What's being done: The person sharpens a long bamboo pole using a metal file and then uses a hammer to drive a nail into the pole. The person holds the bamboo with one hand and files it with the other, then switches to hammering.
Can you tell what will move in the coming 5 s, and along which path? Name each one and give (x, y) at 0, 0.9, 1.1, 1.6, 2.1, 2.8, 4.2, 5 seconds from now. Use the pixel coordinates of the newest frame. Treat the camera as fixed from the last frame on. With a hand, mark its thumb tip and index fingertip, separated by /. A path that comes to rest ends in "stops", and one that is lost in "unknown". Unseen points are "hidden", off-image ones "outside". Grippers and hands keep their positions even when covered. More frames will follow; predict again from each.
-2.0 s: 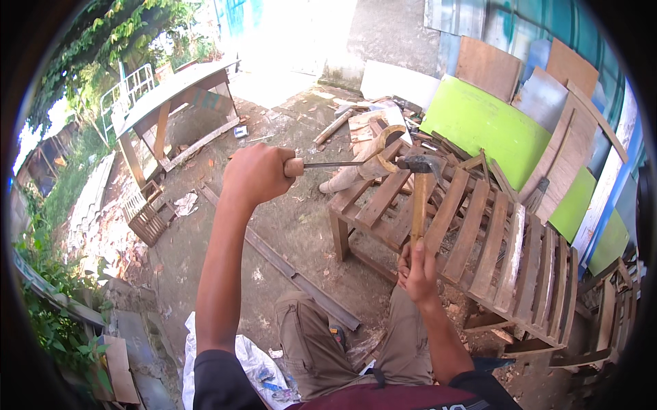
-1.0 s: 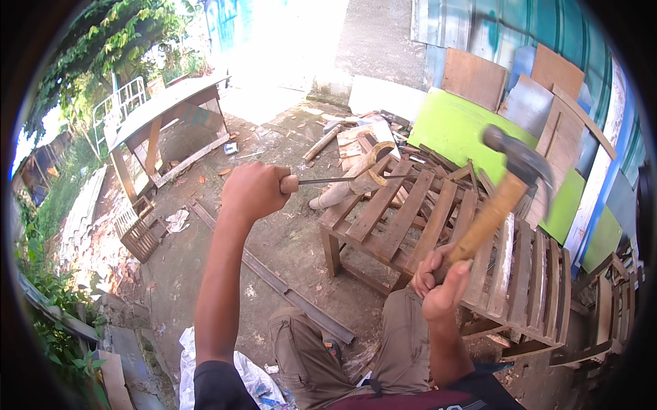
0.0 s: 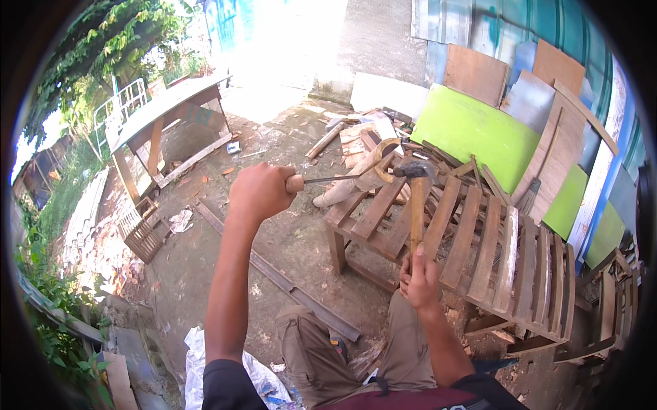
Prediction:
claw hammer with wooden handle: (417, 205) (458, 201) (415, 207) (420, 201) (469, 199) (430, 199) (465, 220) (411, 209)
long metal blade with wooden handle: (342, 177) (349, 176) (349, 176) (344, 178) (347, 178) (345, 178) (350, 177) (340, 191)
left hand: (289, 187)/(290, 181) (290, 189)/(285, 188) (294, 186)/(288, 185) (289, 189)/(286, 187) (291, 186)/(286, 186) (293, 194)/(289, 192) (294, 194)/(292, 193) (284, 207)/(283, 204)
right hand: (422, 246)/(407, 265) (449, 248)/(424, 267) (423, 249)/(408, 262) (428, 239)/(413, 261) (457, 243)/(430, 261) (432, 244)/(417, 268) (429, 243)/(414, 257) (409, 242)/(402, 258)

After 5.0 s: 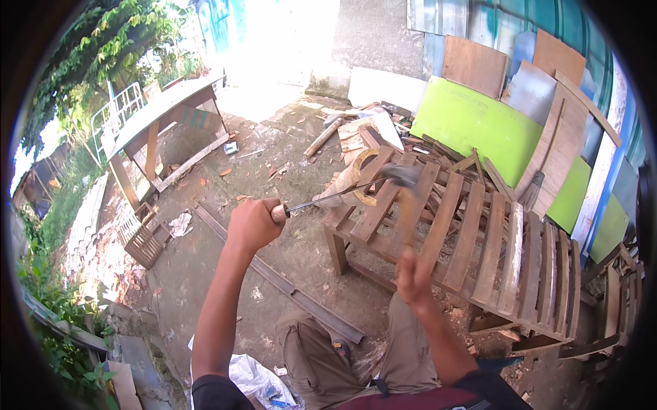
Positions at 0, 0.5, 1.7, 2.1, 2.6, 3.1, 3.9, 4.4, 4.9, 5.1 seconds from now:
claw hammer with wooden handle: (408, 213) (438, 237) (403, 223) (319, 81) (278, 5) (258, 31) (261, 35) (289, 12) (304, 0) (291, 42)
long metal blade with wooden handle: (332, 196) (317, 184) (218, 75) (212, 105) (211, 128) (219, 115) (221, 109) (231, 106) (241, 110) (250, 113)
bamboo pole: (345, 184) (334, 175) (232, 72) (230, 94) (232, 116) (237, 107) (237, 104) (246, 100) (256, 104) (264, 104)
left hand: (274, 216)/(273, 212) (264, 206)/(262, 203) (183, 114)/(177, 119) (165, 146)/(167, 150) (155, 173)/(159, 175) (159, 165)/(160, 167) (158, 155)/(163, 160) (165, 151)/(169, 156) (179, 158)/(183, 162) (187, 160)/(189, 166)
right hand: (406, 249)/(400, 264) (429, 282)/(406, 288) (412, 254)/(413, 273) (306, 89)/(326, 154) outside/(275, 35) (265, 16)/(294, 47) (273, 16)/(303, 55) outside/(318, 43) outside/(319, 30) (308, 28)/(329, 72)

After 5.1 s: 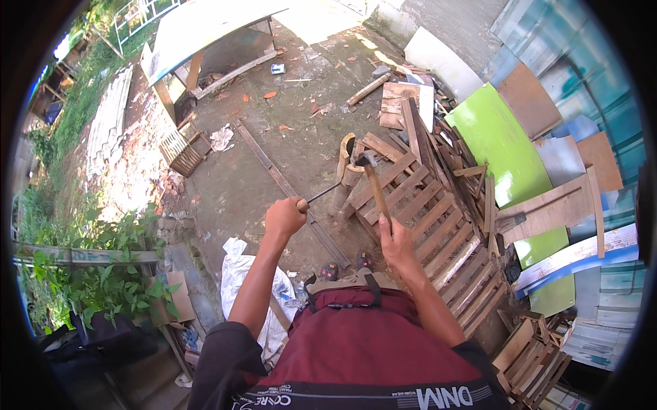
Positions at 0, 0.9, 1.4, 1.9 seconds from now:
claw hammer with wooden handle: (375, 190) (391, 184) (391, 190) (390, 195)
right hand: (382, 217)/(382, 223) (389, 216)/(385, 223) (385, 217)/(383, 225) (394, 225)/(387, 238)

